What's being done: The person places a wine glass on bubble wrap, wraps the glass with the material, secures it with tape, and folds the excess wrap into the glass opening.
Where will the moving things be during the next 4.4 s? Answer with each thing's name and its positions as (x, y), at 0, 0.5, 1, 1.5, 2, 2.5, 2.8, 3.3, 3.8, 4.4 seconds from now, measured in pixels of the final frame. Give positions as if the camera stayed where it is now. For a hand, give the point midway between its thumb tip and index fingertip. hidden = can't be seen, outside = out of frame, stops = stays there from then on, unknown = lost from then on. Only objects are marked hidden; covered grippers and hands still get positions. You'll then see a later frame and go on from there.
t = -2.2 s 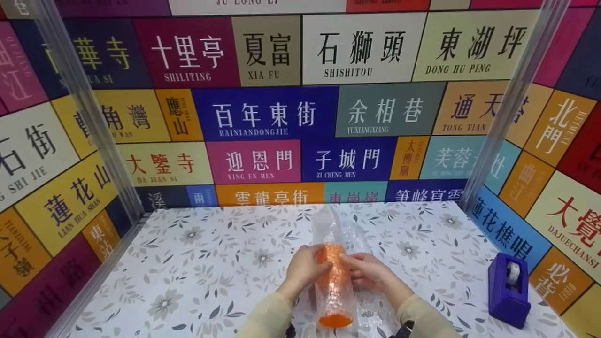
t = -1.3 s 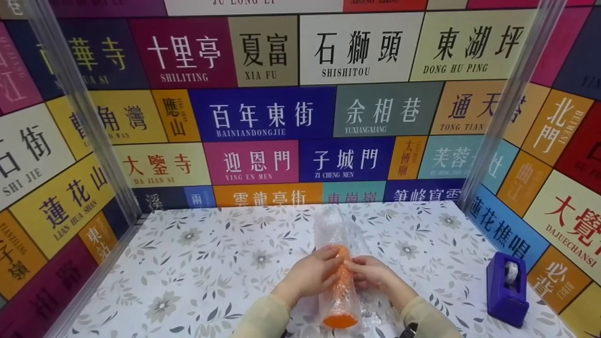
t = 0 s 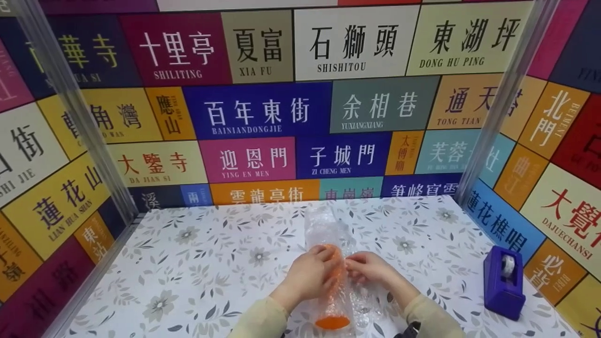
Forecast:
left hand: (345, 262) (347, 261) (347, 261) (346, 260) (345, 261) (342, 260) (340, 259) (336, 259) stops
right hand: (350, 258) (371, 252) (368, 254) (365, 258) (361, 257) (350, 252) (344, 250) (343, 246) (335, 248) (334, 254)

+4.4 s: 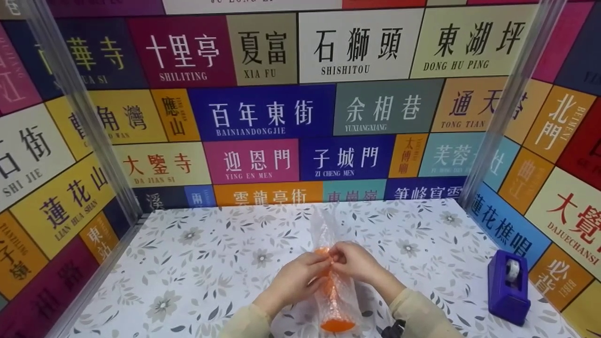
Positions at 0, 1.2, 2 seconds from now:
right hand: (337, 256) (361, 254) (440, 250)

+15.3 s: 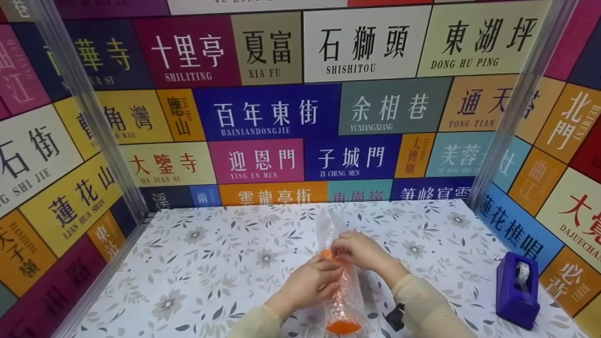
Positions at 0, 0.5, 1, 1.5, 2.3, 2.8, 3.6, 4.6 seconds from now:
left hand: (349, 272) (348, 272) (350, 273) (349, 273) (351, 272) (352, 272) (350, 266) (324, 253)
right hand: (341, 251) (339, 246) (336, 242) (333, 241) (344, 243) (346, 244) (354, 243) (357, 249)

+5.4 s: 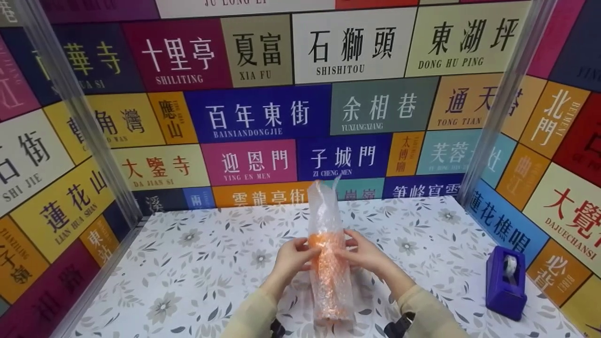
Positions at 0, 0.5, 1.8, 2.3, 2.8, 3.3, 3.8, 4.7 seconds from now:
orange wine glass: (330, 271) (324, 255) stops
clear bubble wrap sheet: (330, 253) (327, 229) (329, 230) (329, 232) (326, 233) stops
left hand: (321, 239) (321, 225) (320, 231) (325, 236) stops

